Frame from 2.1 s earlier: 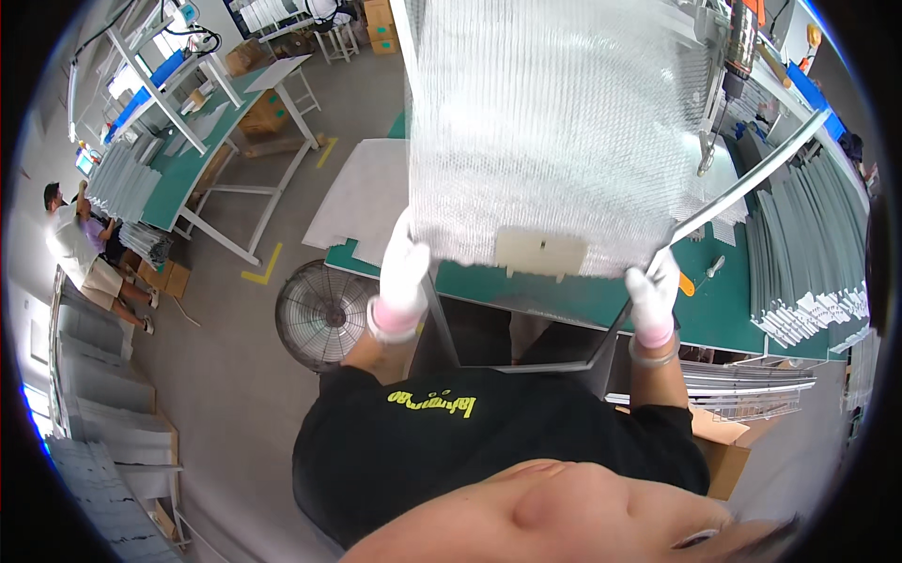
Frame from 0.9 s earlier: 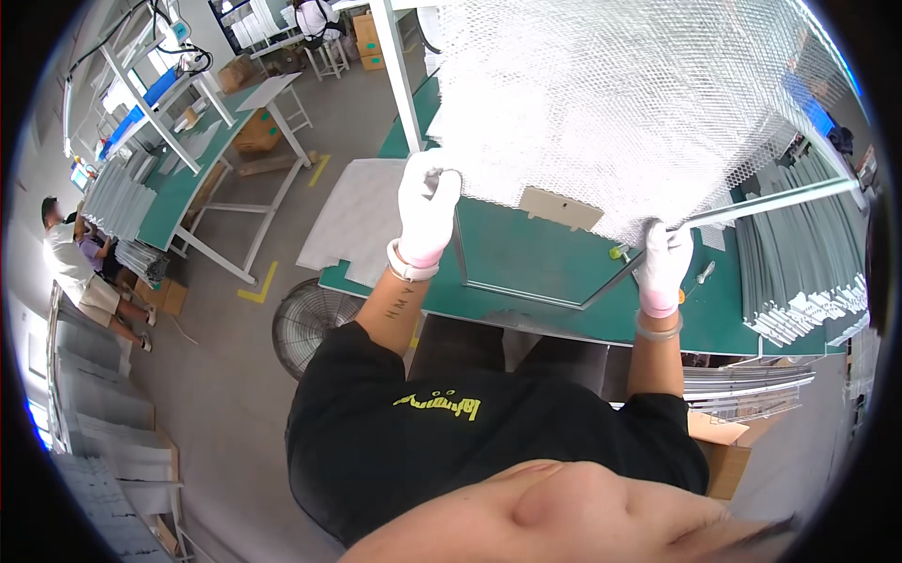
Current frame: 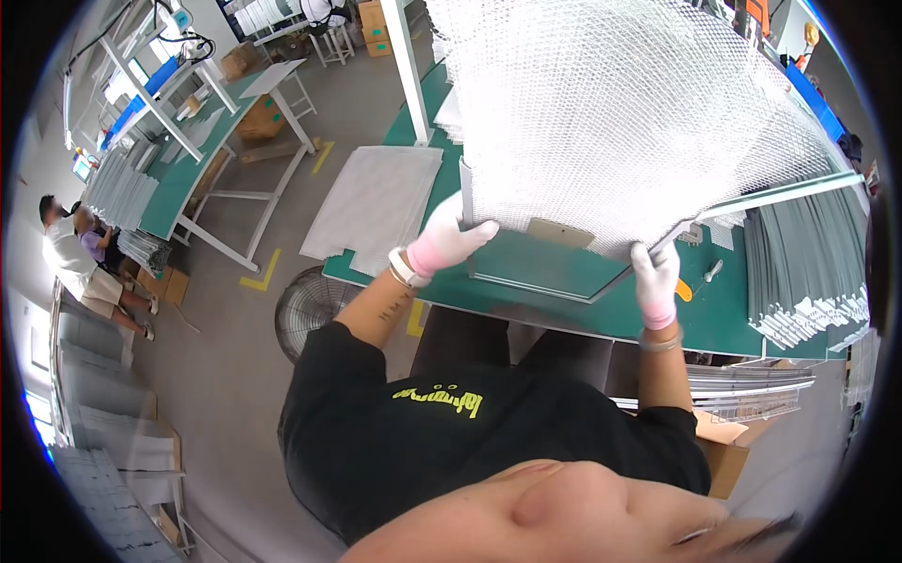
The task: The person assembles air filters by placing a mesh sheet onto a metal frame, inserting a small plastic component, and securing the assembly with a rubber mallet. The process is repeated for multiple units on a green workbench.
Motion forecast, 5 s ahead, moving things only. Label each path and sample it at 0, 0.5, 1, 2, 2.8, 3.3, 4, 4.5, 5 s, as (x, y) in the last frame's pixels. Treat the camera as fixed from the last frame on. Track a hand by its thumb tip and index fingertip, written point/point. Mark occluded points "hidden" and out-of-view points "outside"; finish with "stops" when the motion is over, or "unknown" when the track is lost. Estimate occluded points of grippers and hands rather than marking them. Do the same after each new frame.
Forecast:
silver mesh filter sheet: (599, 127) (599, 136) (583, 158) (587, 175) (574, 175) (577, 174) (572, 182) (580, 179) (560, 197)
left hand: (491, 218)/(496, 192) (471, 176)/(474, 159) (462, 204)/(464, 182) (479, 184)/(475, 171) (468, 201)/(464, 185) (460, 196)/(456, 179) (455, 209)/(432, 169) (477, 211)/(473, 187) (480, 221)/(476, 199)
right hand: (638, 244)/(642, 219) (658, 225)/(662, 221) (642, 230)/(648, 231) (674, 223)/(676, 235) (659, 226)/(670, 256) (664, 235)/(663, 240) (673, 255)/(671, 243) (675, 255)/(670, 258) (648, 256)/(649, 237)

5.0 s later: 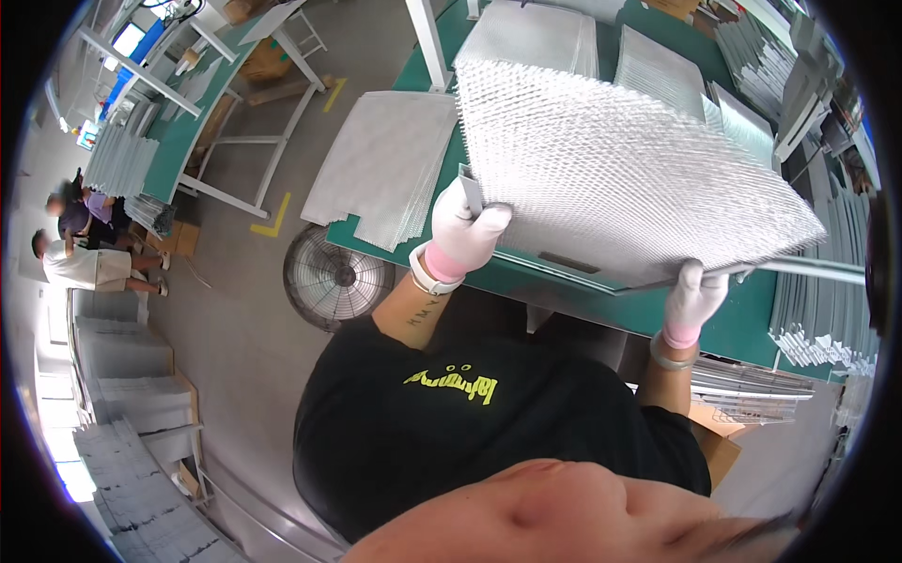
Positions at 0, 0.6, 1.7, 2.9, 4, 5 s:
silver mesh filter sheet: (606, 183) (586, 225) (596, 223) (587, 208) (570, 345) (595, 261)
metal filter frame: (585, 236) (580, 257) (587, 243) (581, 226) (571, 339) (593, 264)
left hand: (508, 207)/(504, 178) (495, 233)/(491, 201) (482, 186)/(488, 186) (488, 170)/(482, 141) (456, 415)/(486, 405) (502, 245)/(512, 229)
right hand: (691, 265)/(695, 241) (661, 276)/(674, 252) (740, 257)/(734, 240) (635, 256)/(666, 231) (669, 404)/(677, 387) (735, 291)/(709, 281)

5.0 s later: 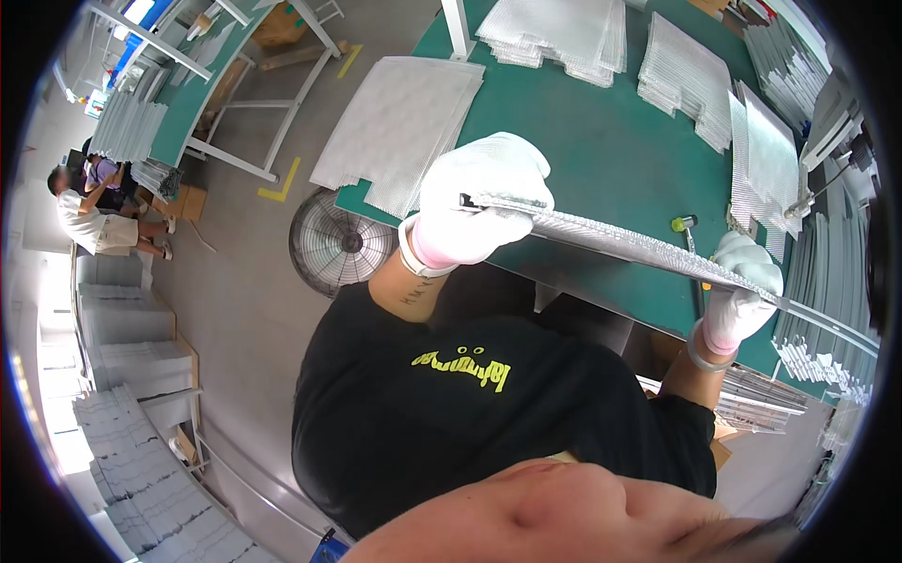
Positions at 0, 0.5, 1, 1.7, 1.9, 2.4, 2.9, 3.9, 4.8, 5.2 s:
silver mesh filter sheet: (620, 246) (631, 239) (618, 213) (619, 229) (621, 232) (601, 247) (560, 303) (561, 303) (550, 303) (546, 308)
metal filter frame: (617, 249) (627, 242) (611, 225) (616, 233) (618, 237) (601, 247) (558, 302) (558, 302) (550, 303) (546, 308)
yellow plastic scraper: (706, 286) (706, 286) (706, 286) (706, 286) (706, 286) (706, 286) (706, 286) (734, 261) (590, 237) (587, 253)
left hand: (524, 220)/(537, 204) (549, 221)/(542, 182) (546, 156)/(525, 121) (443, 165)/(487, 120) (460, 168)/(507, 139) (678, 176)/(661, 157) (638, 230)/(629, 241) (643, 226)/(636, 242) (633, 226)/(635, 240) (633, 238)/(625, 245)
right hand: (756, 295)/(728, 280) (752, 286)/(741, 255) (746, 305)/(737, 269) (745, 300)/(736, 266) (743, 307)/(734, 272) (669, 329)/(654, 312) (728, 296)/(732, 271) (728, 272)/(733, 258) (579, 263)/(578, 250) (586, 290)/(584, 278)

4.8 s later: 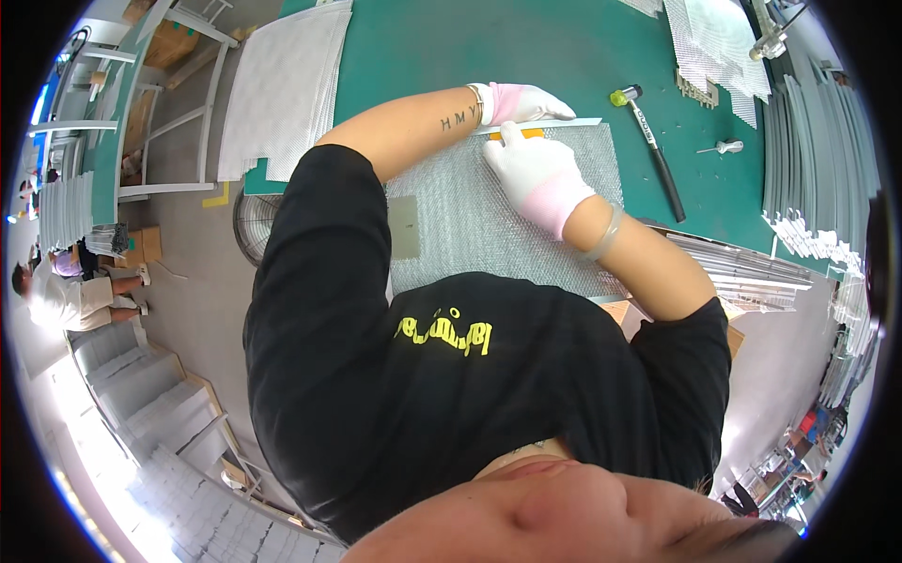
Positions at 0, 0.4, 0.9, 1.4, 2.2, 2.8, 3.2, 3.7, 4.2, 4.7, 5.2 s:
silver mesh filter sheet: (500, 218) (496, 225) (499, 217) (499, 214) (531, 82) (625, 129) (608, 217) (566, 270) (566, 268) (622, 141) (610, 233)
metal filter frame: (500, 218) (496, 225) (499, 217) (499, 214) (530, 87) (624, 138) (608, 217) (566, 270) (566, 268) (622, 141) (610, 233)
yellow plastic scraper: (519, 137) (519, 155) (567, 138) (565, 213) (634, 180) (699, 150) stops
left hand: (571, 114)/(578, 129) (572, 126)/(568, 137) (565, 129)/(573, 137) (567, 139)/(573, 145) outside (515, 102)/(536, 75) (484, 256)/(508, 235) (485, 190)/(516, 163) (453, 165)/(480, 144) (501, 152)/(480, 120) (477, 303)/(500, 305)
right hand: (512, 168)/(507, 153) (527, 196)/(522, 183) (566, 163)/(568, 155) (587, 228)/(588, 222) (675, 311)/(671, 281) (807, 205)/(790, 175) (753, 273)/(740, 250) (676, 353)/(682, 331) (697, 318)/(695, 301) (775, 215)/(747, 208) (741, 295)/(731, 273)

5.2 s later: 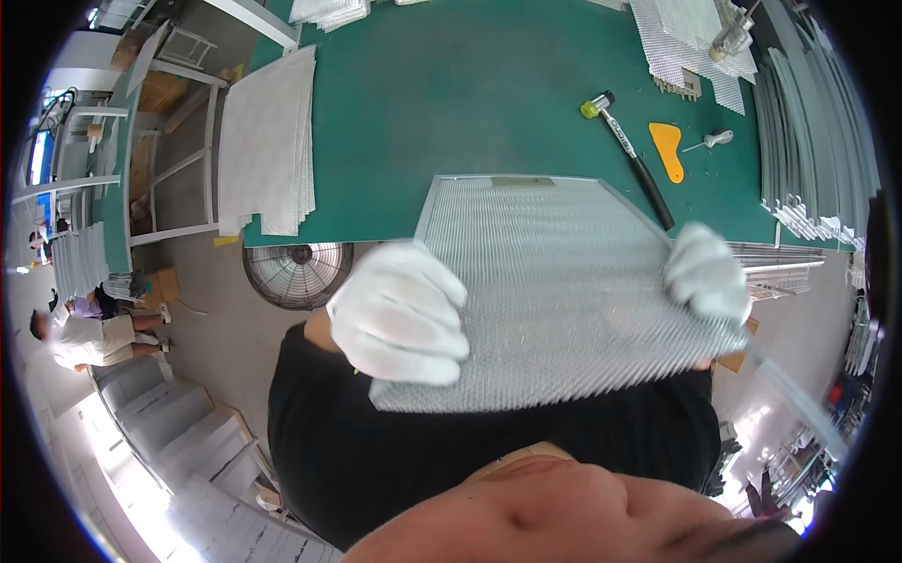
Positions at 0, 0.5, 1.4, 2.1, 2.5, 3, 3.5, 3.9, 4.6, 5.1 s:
silver mesh filter sheet: (550, 289) (537, 298) (536, 275) (533, 138) (530, 126) (523, 153) (489, 154) (489, 135) (483, 144) (500, 106)
metal filter frame: (550, 289) (537, 298) (536, 275) (533, 146) (530, 126) (523, 153) (489, 154) (489, 135) (483, 144) (500, 106)
left hand: (428, 362)/(445, 365) (441, 207)/(451, 182) (439, 174)/(447, 158) (405, 117)/(403, 100) (410, 79)/(405, 69) (413, 91)/(406, 72) (425, 91)/(314, 56) (394, 60)/(331, 29) (387, 73)/(347, 46) (311, 43)/(274, 11)
right hand: (703, 339)/(703, 304) (661, 377)/(669, 349) (684, 333)/(687, 306) (736, 129)/(829, 127) (733, 153)/(734, 119) (687, 147)/(662, 104) (616, 120)/(531, 64) (615, 101)/(509, 41) (610, 109)/(511, 54) (681, 159)/(693, 131)

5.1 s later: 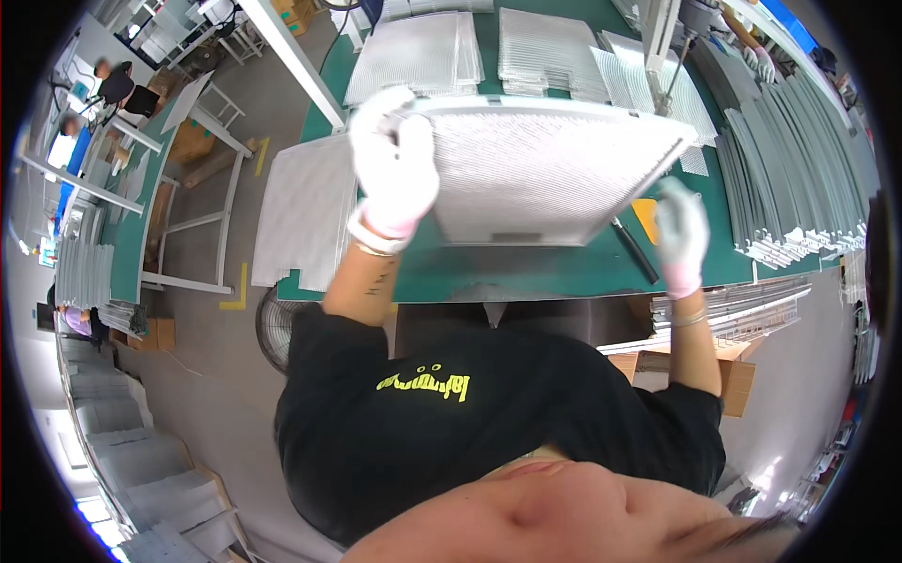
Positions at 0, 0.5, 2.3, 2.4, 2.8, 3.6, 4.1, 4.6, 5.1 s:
silver mesh filter sheet: (536, 176) (467, 172) (462, 162) (465, 160) (463, 159) (467, 159) (463, 164) (465, 249) (507, 298)
metal filter frame: (536, 176) (467, 172) (462, 162) (465, 160) (463, 159) (467, 159) (463, 164) (465, 249) (507, 298)
rubber mallet with black handle: (627, 242) (653, 223) (625, 238) stops
electric screwdriver with screw feeder: (684, 28) (684, 28) hidden hidden (629, 71) (692, 139) (696, 133) (665, 92) (622, 106)
left hand: (416, 118)/(398, 87) (577, 186)/(600, 154) (601, 172)/(576, 170) (605, 171)/(584, 168) (596, 181)/(597, 170) (596, 178)/(590, 166) (591, 177)/(579, 173) (468, 356)/(467, 342) (498, 242)/(490, 221)
right hand: (656, 218)/(662, 193) (660, 264)/(661, 238) unknown

